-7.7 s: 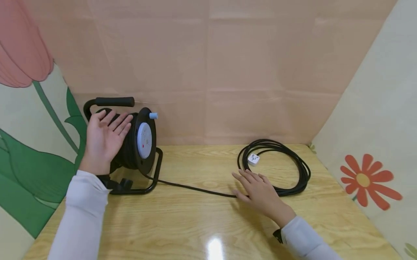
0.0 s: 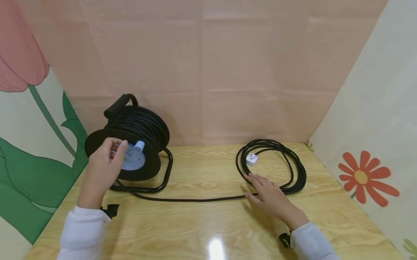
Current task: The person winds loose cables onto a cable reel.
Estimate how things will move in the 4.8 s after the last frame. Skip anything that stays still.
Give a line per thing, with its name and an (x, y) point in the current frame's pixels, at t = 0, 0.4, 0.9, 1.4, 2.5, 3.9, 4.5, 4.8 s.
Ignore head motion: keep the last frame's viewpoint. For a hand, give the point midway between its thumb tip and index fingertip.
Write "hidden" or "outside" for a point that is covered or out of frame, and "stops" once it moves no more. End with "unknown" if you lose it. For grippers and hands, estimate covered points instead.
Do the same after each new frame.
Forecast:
left hand: (136, 142) (154, 147) (154, 147) (154, 149) (155, 152) (166, 170) (166, 174) (164, 177)
right hand: (255, 185) (256, 187) (255, 197) (257, 192) (269, 166) (260, 166) stops

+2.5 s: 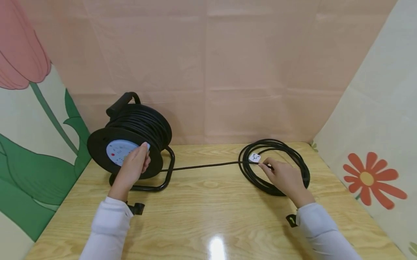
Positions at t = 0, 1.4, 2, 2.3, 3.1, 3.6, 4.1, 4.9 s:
left hand: (157, 151) (169, 169) (169, 173) (166, 177) (160, 181) (152, 179) (146, 177) (115, 170)
right hand: (272, 166) (263, 166) (263, 168) (261, 167) (263, 166) (260, 166) (257, 166) (245, 172)

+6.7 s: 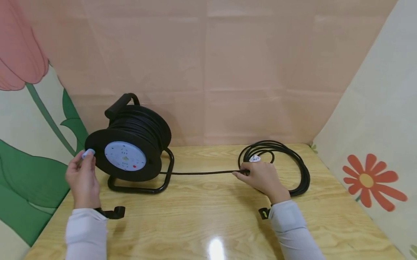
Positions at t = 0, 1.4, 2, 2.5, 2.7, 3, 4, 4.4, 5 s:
left hand: (100, 150) (108, 134) (123, 134) (130, 136) (131, 136) (139, 139) (163, 153) (165, 160) (166, 169)
right hand: (249, 175) (243, 170) (229, 168) (223, 163) (222, 161) (216, 161) (199, 170) (193, 173) (186, 175)

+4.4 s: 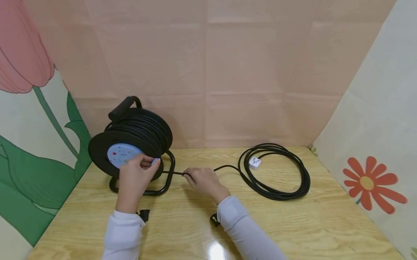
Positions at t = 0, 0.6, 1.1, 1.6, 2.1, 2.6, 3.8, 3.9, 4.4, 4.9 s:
left hand: (167, 161) (168, 170) (166, 176) (165, 177) (164, 177) (162, 179) (158, 181) stops
right hand: (194, 175) (188, 177) (186, 183) (200, 186) (214, 191) (235, 188) (288, 180) (291, 180) (291, 163) (286, 163)

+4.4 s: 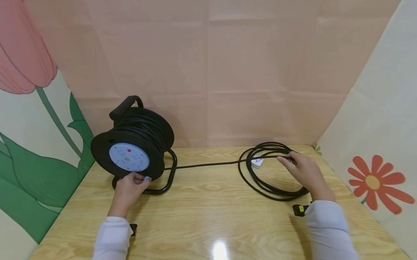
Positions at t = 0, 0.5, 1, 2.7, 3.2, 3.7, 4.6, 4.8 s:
left hand: (158, 181) (157, 182) (150, 183) (124, 174) unknown
right hand: (294, 162) (288, 162) (286, 161) (275, 161) (267, 165) (265, 166) (259, 168) (256, 168)

